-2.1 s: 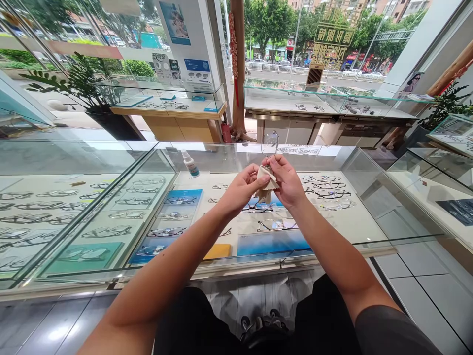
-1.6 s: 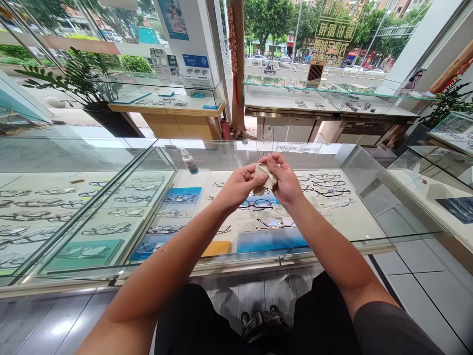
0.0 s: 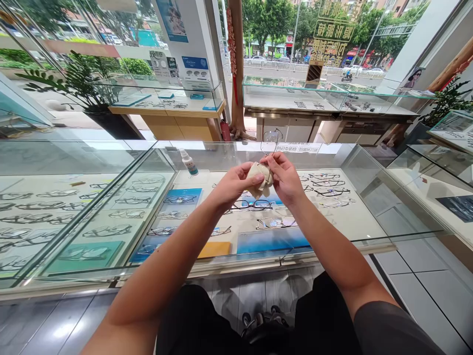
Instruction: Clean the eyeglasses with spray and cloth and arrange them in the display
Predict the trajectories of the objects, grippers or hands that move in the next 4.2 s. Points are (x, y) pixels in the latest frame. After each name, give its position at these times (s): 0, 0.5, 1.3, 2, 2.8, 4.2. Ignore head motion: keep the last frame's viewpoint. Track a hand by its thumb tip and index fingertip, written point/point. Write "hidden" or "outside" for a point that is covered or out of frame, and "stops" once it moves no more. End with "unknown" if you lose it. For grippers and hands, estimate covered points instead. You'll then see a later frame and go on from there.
beige cleaning cloth: (259, 179) (257, 179) (256, 179) (266, 184) (255, 167) (246, 170)
thin metal-framed eyeglasses: (269, 153) (269, 153) (267, 155) (267, 155) (283, 145) (253, 163)
left hand: (267, 177)/(264, 174) (266, 176)/(259, 173) (264, 169)/(261, 180) (267, 182)/(264, 180) (236, 147)/(247, 154) (252, 160)/(241, 160)
right hand: (268, 156)/(268, 162) (267, 156)/(268, 161) (261, 163)/(263, 169) (265, 158)/(266, 164) (283, 147)/(283, 152) (251, 175)/(256, 181)

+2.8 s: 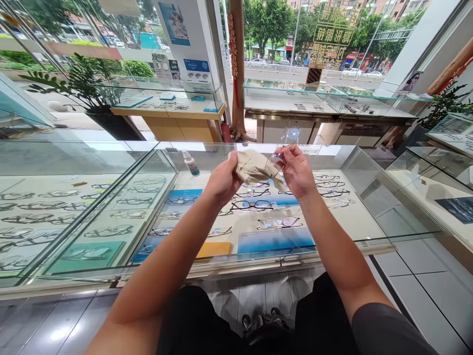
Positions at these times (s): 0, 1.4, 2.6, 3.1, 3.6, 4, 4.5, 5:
beige cleaning cloth: (256, 168) (248, 171) (251, 166) (247, 166) (251, 167) (250, 169) (250, 154) (278, 177)
thin metal-framed eyeglasses: (285, 146) (255, 164) (253, 165) (251, 165) (267, 157) (254, 163) (270, 151) (307, 141)
left hand: (238, 148)/(249, 155) (254, 161)/(243, 160) (253, 163)/(254, 161) (236, 149)/(248, 164) (243, 155)/(254, 161) (251, 160)/(254, 163) (260, 169)/(263, 164) (284, 192)/(282, 200)
right hand: (285, 148)/(284, 153) (254, 176)/(258, 181) (255, 171)/(255, 177) (248, 176)/(250, 179) (273, 156)/(269, 163) (253, 173)/(255, 180) (263, 161)/(264, 168) (291, 146)/(291, 157)

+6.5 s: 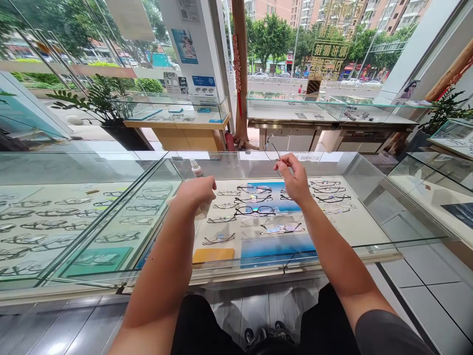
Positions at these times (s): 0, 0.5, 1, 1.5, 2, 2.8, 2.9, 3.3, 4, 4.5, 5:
beige cleaning cloth: (202, 207) (193, 208) stops
thin metal-framed eyeglasses: (275, 152) (258, 167) (258, 169) (257, 158) (251, 158) (256, 160) (257, 161) (257, 162) (259, 157) stops
left hand: (215, 196)/(212, 190) (262, 181)/(251, 152) (261, 182)/(249, 160) (246, 166)/(224, 149) (245, 164)/(221, 152) (249, 165)/(231, 154) (247, 164)/(232, 152) (246, 164)/(230, 154) (246, 164)/(232, 154) (246, 165)/(228, 156) (243, 161)/(230, 153)
right hand: (280, 162)/(278, 168) (270, 172)/(270, 181) (271, 173)/(271, 181) (273, 174)/(287, 148) (268, 169)/(278, 154) (270, 166)/(280, 158) (271, 165)/(280, 157) (273, 164)/(282, 156) (275, 164)/(282, 151) (273, 164)/(277, 153) (275, 163)/(277, 150)

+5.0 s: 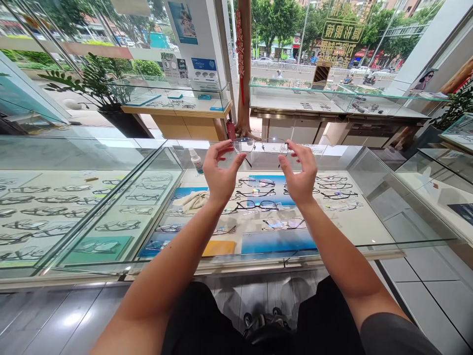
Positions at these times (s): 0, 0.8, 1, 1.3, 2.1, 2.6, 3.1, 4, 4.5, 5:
thin metal-framed eyeglasses: (259, 148) (257, 150) (257, 150) (260, 150) (257, 152) (258, 151) (257, 151) (254, 150) (251, 152) (255, 159)
left hand: (246, 153)/(232, 143) (246, 154)/(228, 145) (248, 155)/(229, 145) (249, 157)/(231, 144) (254, 162)/(228, 148) (251, 159)/(228, 143) (250, 158)/(231, 145) (249, 160)/(224, 141) (248, 159)/(227, 140) (260, 171)/(248, 150)
right hand: (281, 157)/(284, 142) (277, 158)/(281, 144) (275, 158)/(280, 146) (278, 157)/(285, 145) (276, 158)/(280, 144) (277, 160)/(283, 144) (275, 161)/(280, 148) (284, 153)/(278, 148) (284, 154)/(271, 156) (268, 168)/(266, 170)

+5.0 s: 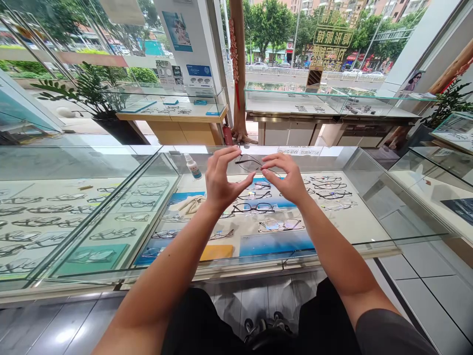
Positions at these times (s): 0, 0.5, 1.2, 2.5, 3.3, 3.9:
thin metal-framed eyeglasses: (249, 163) (254, 167) (256, 164) (266, 178) (301, 202) (296, 203)
left hand: (255, 174)/(242, 154) (256, 176)/(246, 153) (259, 171)/(258, 174) (268, 182)/(263, 185) (300, 200)/(301, 201) (297, 198)/(299, 198)
right hand: (262, 171)/(261, 173) (261, 173)/(262, 177) (258, 171)/(257, 173) (355, 140)/(345, 160) (349, 145)/(349, 160) (346, 143)/(346, 161)

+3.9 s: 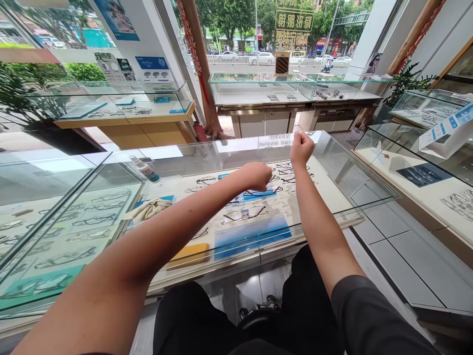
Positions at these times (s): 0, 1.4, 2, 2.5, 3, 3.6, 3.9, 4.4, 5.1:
black round-framed eyeglasses: hidden (259, 172) (253, 170) (206, 156) (205, 153) (208, 157) (210, 156) (219, 152) (218, 158)
left hand: (260, 188)/(264, 188) (259, 169)/(256, 174) (251, 170)/(249, 173) (207, 159)/(206, 162) (205, 158)/(205, 161) (210, 160)/(210, 163) (211, 160)/(211, 162) (204, 160)/(204, 161) (220, 164)/(219, 165)
right hand: (298, 128)/(301, 145) (297, 132)/(299, 146) (296, 135)/(299, 146) (268, 135)/(271, 148) (202, 162)/(211, 159) (202, 161)/(216, 162) (204, 158)/(217, 161) (217, 153)/(224, 156) (215, 162)/(224, 161)

